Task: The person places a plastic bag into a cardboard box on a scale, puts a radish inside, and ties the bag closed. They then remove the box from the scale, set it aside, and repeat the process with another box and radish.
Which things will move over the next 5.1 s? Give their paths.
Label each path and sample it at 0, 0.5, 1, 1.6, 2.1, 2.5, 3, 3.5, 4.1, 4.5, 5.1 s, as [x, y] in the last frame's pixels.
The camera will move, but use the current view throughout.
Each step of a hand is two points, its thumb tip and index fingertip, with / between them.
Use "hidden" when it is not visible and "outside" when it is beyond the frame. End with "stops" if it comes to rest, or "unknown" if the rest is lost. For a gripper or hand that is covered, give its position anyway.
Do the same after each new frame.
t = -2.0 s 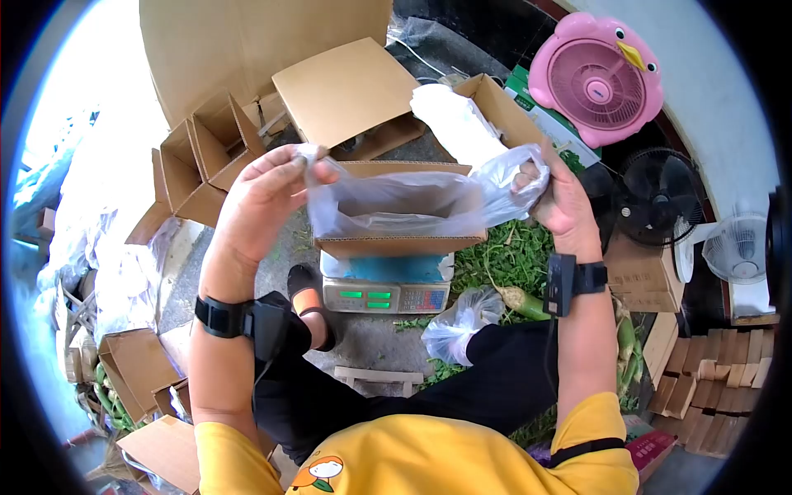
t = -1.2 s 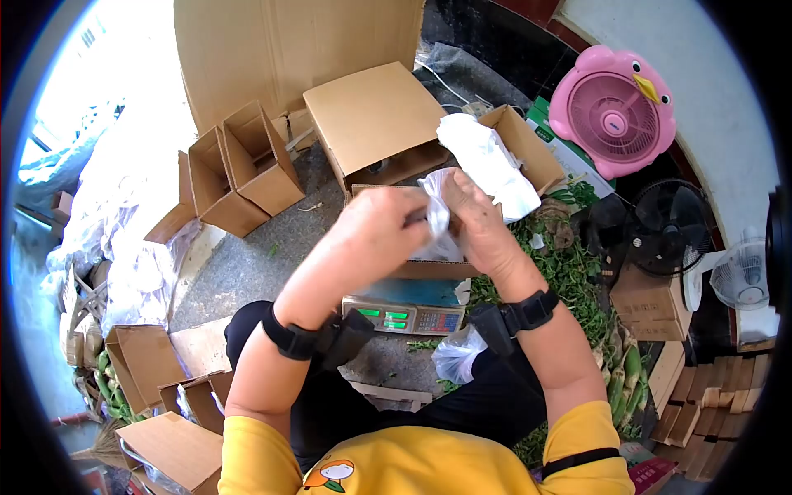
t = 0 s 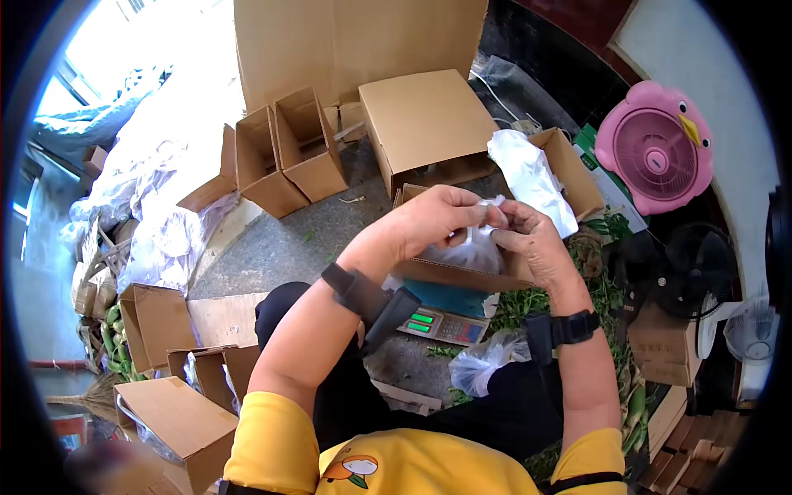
narrow cardboard box: [463, 245] [463, 245] [452, 235] [176, 212] [155, 365] [167, 368] [173, 383] [161, 363] stops
translucent plastic bag with radish: [473, 245] [476, 244] [488, 237] [184, 163] [163, 368] [161, 371] [160, 392] [156, 400] stops
narrow cardboard box: [264, 165] [264, 165] [264, 165] [264, 165] [264, 165] [264, 165] [264, 165] [264, 165] [261, 169] [261, 205] [230, 173]
left hand: [490, 205]/[498, 221] [448, 223]/[433, 226] [451, 252]/[450, 251] [157, 240]/[147, 227] [131, 388]/[133, 385] [140, 398]/[142, 396] [136, 407]/[141, 404] [236, 257]/[242, 236] [283, 218]/[275, 202] [282, 212]/[276, 200] [226, 221]/[226, 210]
right hand: [497, 226]/[489, 204] [543, 248]/[532, 247] [567, 219]/[563, 217] [553, 214]/[549, 211] [543, 218]/[540, 217] [533, 218]/[529, 217] [524, 225]/[521, 222] [533, 241]/[533, 239] [535, 261]/[534, 254] [529, 259]/[527, 252] [575, 232]/[572, 225]

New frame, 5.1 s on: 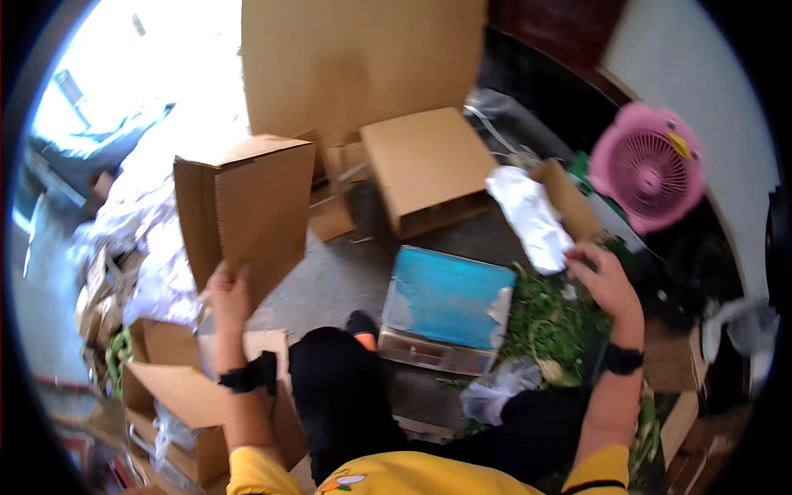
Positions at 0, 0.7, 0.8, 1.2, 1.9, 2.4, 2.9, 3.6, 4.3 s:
narrow cardboard box: [245, 217] [461, 279] [463, 280] [466, 281] [467, 281] [473, 281] [481, 282] stops
translucent plastic bag: hidden hidden hidden hidden [535, 221] [540, 219] [566, 203] [538, 219] [522, 214]
left hand: [244, 264]/[244, 253] [442, 309]/[452, 305] [448, 311]/[452, 305] [449, 309]/[458, 305] [451, 310]/[458, 306] [469, 315]/[475, 302] [548, 185]/[542, 200] [560, 166]/[568, 170] [548, 154]/[562, 153]
right hand: [573, 263]/[570, 256] [576, 263]/[577, 257] [562, 258]/[565, 251] [563, 239]/[561, 233] [562, 226]/[565, 229] [575, 210]/[570, 213] [563, 218]/[555, 216] [559, 227]/[554, 215] [555, 220]/[551, 218]

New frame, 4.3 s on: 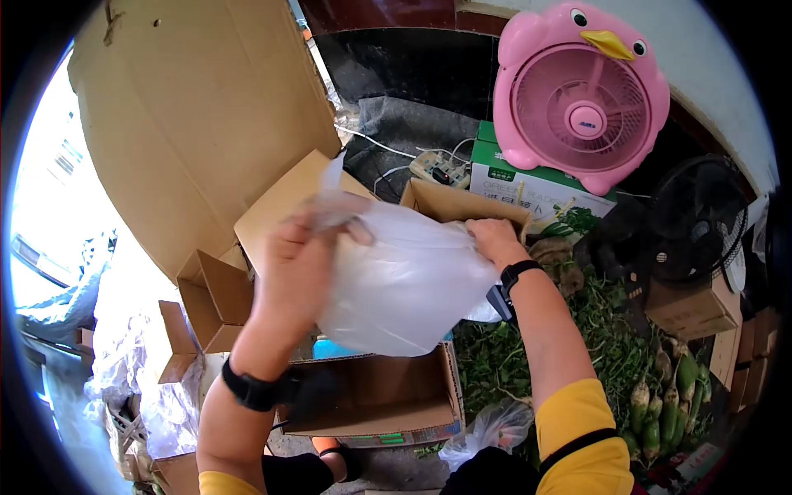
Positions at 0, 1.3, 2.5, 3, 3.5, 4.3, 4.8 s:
translucent plastic bag: [398, 278] [274, 438] [253, 462] outside outside [289, 481] [307, 479]
left hand: [332, 226]/[360, 204] [175, 413]/[175, 393] [182, 439]/[159, 411] [315, 494]/outside [291, 468]/[287, 464] [307, 490]/[305, 481] [334, 490]/[332, 483]
right hand: [477, 233]/[473, 231] [410, 424]/[405, 420] [332, 468]/[339, 465] [374, 437]/[367, 438] outside [321, 494]/outside [316, 492]/[339, 494]

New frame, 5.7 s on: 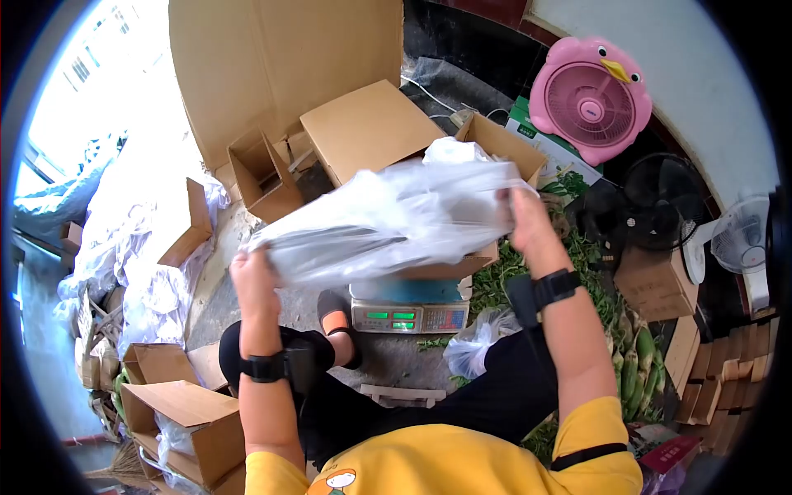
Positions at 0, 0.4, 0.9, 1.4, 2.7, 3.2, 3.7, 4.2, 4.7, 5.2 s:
translucent plastic bag: [390, 223] [423, 221] [419, 257] [404, 246] [408, 249] [398, 246] [407, 252] [424, 250] stops
green radish: [540, 318] [540, 318] [540, 318] [540, 318] [540, 318] [544, 323] [586, 324] [590, 289] [522, 194] [427, 248]
left hand: [263, 243]/[267, 237] [396, 244]/[349, 164] [341, 194]/[352, 183] [344, 206]/[349, 207] [352, 270]/[330, 250] [342, 271]/[331, 255] [350, 277]/[337, 254] [362, 260]/[357, 237] [382, 261]/[374, 229] [383, 263]/[362, 220]
right hand: [503, 177]/[495, 187] [473, 171]/[471, 175] [506, 213]/[508, 209] [482, 224]/[480, 226] [510, 304]/[510, 301] [514, 307]/[513, 306] [643, 324]/[637, 321] [666, 276]/[660, 277] [590, 114]/[569, 120] [392, 233]/[396, 238]

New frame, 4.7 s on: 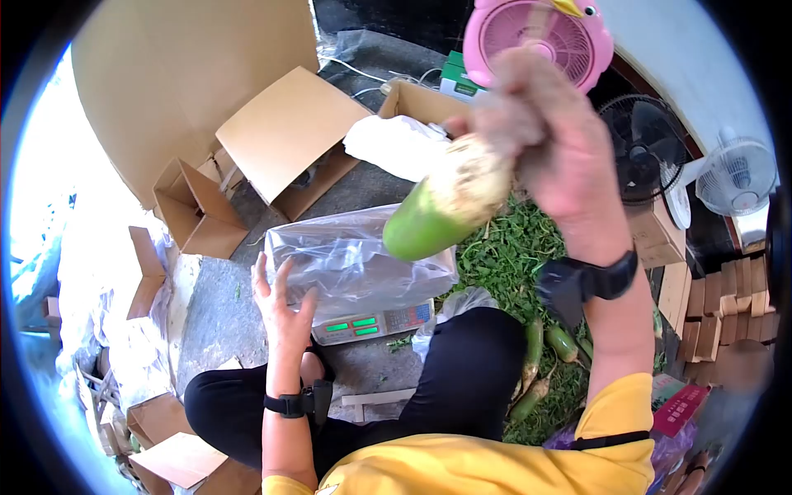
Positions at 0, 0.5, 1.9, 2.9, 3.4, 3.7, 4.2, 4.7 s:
translucent plastic bag: [359, 264] [359, 264] [359, 264] [330, 279] [346, 250] [373, 263] [361, 260] [358, 264]
green radish: [445, 200] [356, 264] [360, 266] hidden hidden hidden hidden hidden
left hand: [310, 291]/[291, 259] [314, 292]/[277, 250] [254, 231]/[235, 230] [225, 255]/[244, 256] [347, 265]/[350, 208] [350, 265]/[349, 260] [314, 242]/[312, 244] [341, 244]/[366, 232]
right hand: [537, 62]/[498, 79] [313, 258]/[321, 260] [440, 213]/[442, 224] [471, 160]/[461, 186] [374, 219]/[341, 188] [388, 193]/[344, 209] [445, 263]/[431, 269] [366, 247]/[354, 189]

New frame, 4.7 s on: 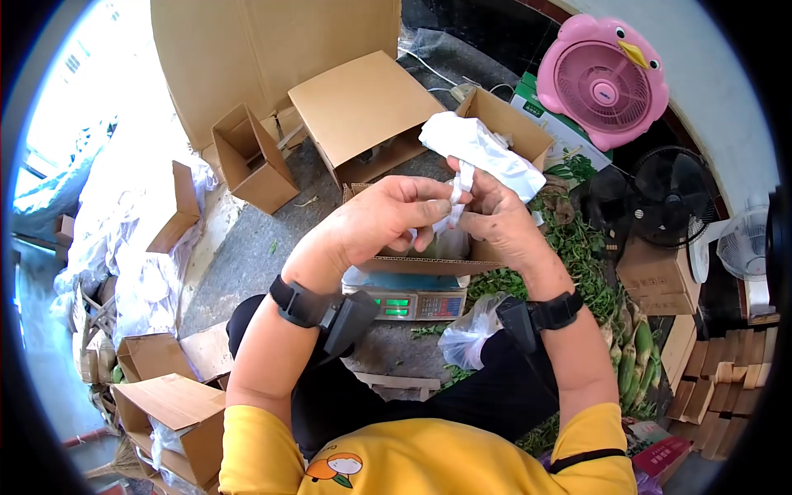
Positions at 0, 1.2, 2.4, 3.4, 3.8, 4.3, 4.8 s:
narrow cardboard box: [423, 235] [415, 232] [111, 223] [102, 450] [108, 452] [111, 441] [111, 441]
translucent plastic bag: [445, 225] [412, 238] hidden hidden hidden hidden hidden
left hand: [447, 199]/[464, 197] [448, 228]/[425, 234] [77, 321]/[69, 291] unknown
right hand: [454, 212]/[451, 162] [490, 226]/[484, 217] [520, 162]/[513, 159] [476, 174]/[470, 174] [473, 178]/[469, 177] [468, 189]/[464, 189] [487, 220]/[485, 214]

